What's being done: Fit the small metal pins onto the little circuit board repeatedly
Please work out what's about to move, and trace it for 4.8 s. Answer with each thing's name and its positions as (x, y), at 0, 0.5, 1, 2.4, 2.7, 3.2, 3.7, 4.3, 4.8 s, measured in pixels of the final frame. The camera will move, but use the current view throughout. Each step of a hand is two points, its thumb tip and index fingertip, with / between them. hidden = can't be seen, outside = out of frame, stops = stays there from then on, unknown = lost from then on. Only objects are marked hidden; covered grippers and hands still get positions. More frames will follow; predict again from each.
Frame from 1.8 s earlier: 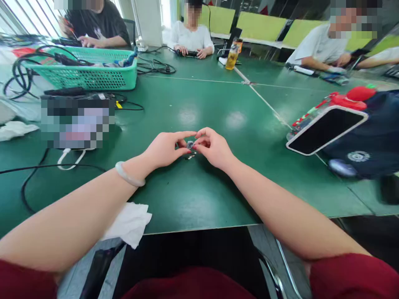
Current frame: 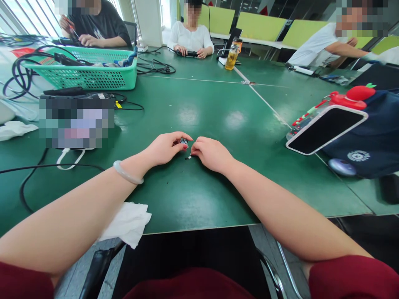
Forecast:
small blue circuit board: (184, 142) (185, 147) (184, 146) (185, 149) (186, 148) (187, 150) (183, 144) stops
left hand: (186, 146)/(190, 142) (188, 153)/(189, 146) (190, 154)/(189, 146) (191, 157)/(186, 150) (192, 157)/(188, 148) (192, 157)/(188, 148) (186, 151)/(182, 144) (192, 152)/(187, 143) (190, 148)/(187, 140)
right hand: (193, 152)/(194, 156) (190, 147)/(189, 151) (192, 146)/(189, 149) (189, 147)/(189, 152) (189, 149)/(194, 148) (190, 149)/(193, 148) (185, 160)/(184, 160) (191, 143)/(191, 145) (195, 143)/(189, 142)

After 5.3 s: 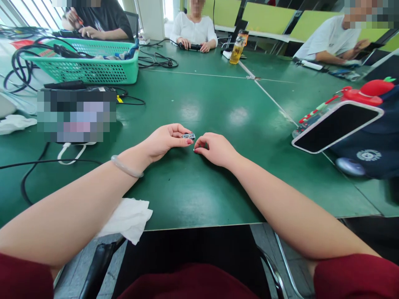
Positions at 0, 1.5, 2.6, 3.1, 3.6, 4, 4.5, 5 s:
small blue circuit board: (188, 136) (189, 140) (191, 137) (171, 130) hidden hidden hidden hidden
small metal pin connector: (196, 150) (197, 138) (193, 138) hidden hidden hidden hidden hidden
left hand: (193, 145)/(189, 136) (194, 148)/(188, 140) (196, 142)/(197, 134) (172, 134)/(177, 127) unknown
right hand: (196, 150)/(196, 151) (203, 136)/(201, 139) (192, 143)/(197, 143) (192, 151)/(191, 145) (195, 152)/(194, 150) (195, 151)/(193, 149) (193, 150)/(193, 142) (194, 148)/(195, 149)

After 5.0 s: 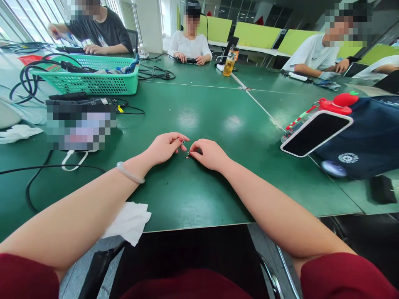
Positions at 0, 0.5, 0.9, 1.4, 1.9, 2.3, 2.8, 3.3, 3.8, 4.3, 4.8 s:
small blue circuit board: hidden (192, 148) (188, 145) (189, 145) (189, 146) (187, 148) (181, 143) (184, 145) (187, 148) (186, 146) (184, 143)
left hand: (185, 140)/(189, 142) (184, 143)/(189, 141) (188, 149)/(192, 141) (189, 151)/(195, 142) (189, 152)/(197, 139) (188, 153)/(195, 136) (185, 147)/(187, 143) (187, 150)/(188, 145) (192, 156)/(185, 147) (191, 155)/(183, 145) (189, 149)/(181, 142)
right hand: (191, 154)/(192, 155) (197, 148)/(194, 147) (194, 145)/(191, 147) (192, 145)/(192, 149) (192, 146)/(192, 149) (190, 148)/(191, 151) (193, 153)/(194, 154) (198, 148)/(198, 149) (193, 146)/(187, 143) (193, 144)/(184, 140) (195, 145)/(190, 144)

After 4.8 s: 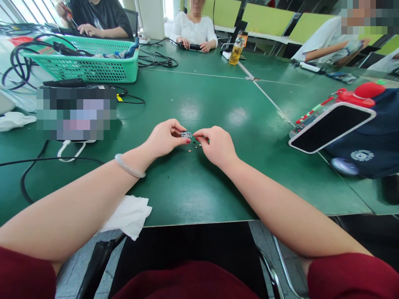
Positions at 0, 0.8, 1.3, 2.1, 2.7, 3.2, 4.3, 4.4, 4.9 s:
small blue circuit board: (186, 135) (187, 142) (191, 134) (185, 137) (186, 134) (187, 139) (188, 144) (188, 145) (189, 138)
small metal pin connector: (197, 145) (197, 145) (197, 145) (197, 145) (197, 145) (195, 146) (191, 144) (191, 145) (192, 139)
left hand: (191, 142)/(183, 134) (193, 150)/(185, 141) (195, 140)/(186, 134) (193, 144)/(180, 137) (192, 138)/(181, 135) (192, 145)/(184, 139) (193, 152)/(184, 143) (192, 153)/(184, 143) (194, 146)/(185, 137)
right hand: (198, 137)/(192, 137) (194, 140)/(191, 144) (199, 137)/(194, 138) (192, 137)/(192, 140) (199, 143)/(198, 141) (198, 144)/(198, 147) (196, 142)/(195, 145) (194, 142)/(193, 146) (195, 142)/(193, 138)

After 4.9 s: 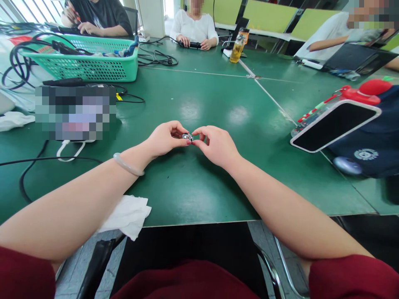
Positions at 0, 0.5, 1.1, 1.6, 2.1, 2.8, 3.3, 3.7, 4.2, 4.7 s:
small blue circuit board: (188, 137) (185, 135) (150, 124) (126, 117) hidden hidden hidden hidden hidden hidden
left hand: (193, 145)/(184, 136) (189, 138)/(189, 132) (143, 124)/(129, 123) (139, 120)/(131, 120) unknown
right hand: (194, 141)/(193, 138) (190, 140)/(192, 141) (201, 134)/(202, 141) (201, 136)/(200, 142) (195, 145)/(196, 140) (191, 149)/(190, 142) (190, 146)/(193, 148) (195, 140)/(199, 142) (200, 134)/(202, 132) (200, 132)/(201, 129)

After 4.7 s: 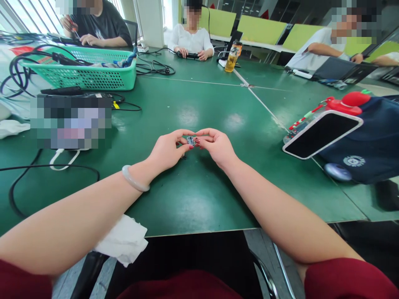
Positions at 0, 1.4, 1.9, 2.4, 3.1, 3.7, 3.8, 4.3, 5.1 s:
small blue circuit board: (191, 140) (191, 139) (191, 140) (186, 138) (181, 136) (183, 138) stops
left hand: (192, 146)/(194, 135) (192, 146)/(194, 133) (189, 146)/(196, 133) (186, 142)/(191, 130) (184, 137)/(187, 133) (185, 140)/(188, 135) stops
right hand: (194, 140)/(196, 137) (195, 140)/(193, 137) (194, 141)/(194, 137) (194, 141)/(190, 135) (194, 154)/(192, 156) (197, 152)/(192, 154) (195, 152)/(191, 153) (190, 153)/(191, 157) (191, 152)/(193, 155)

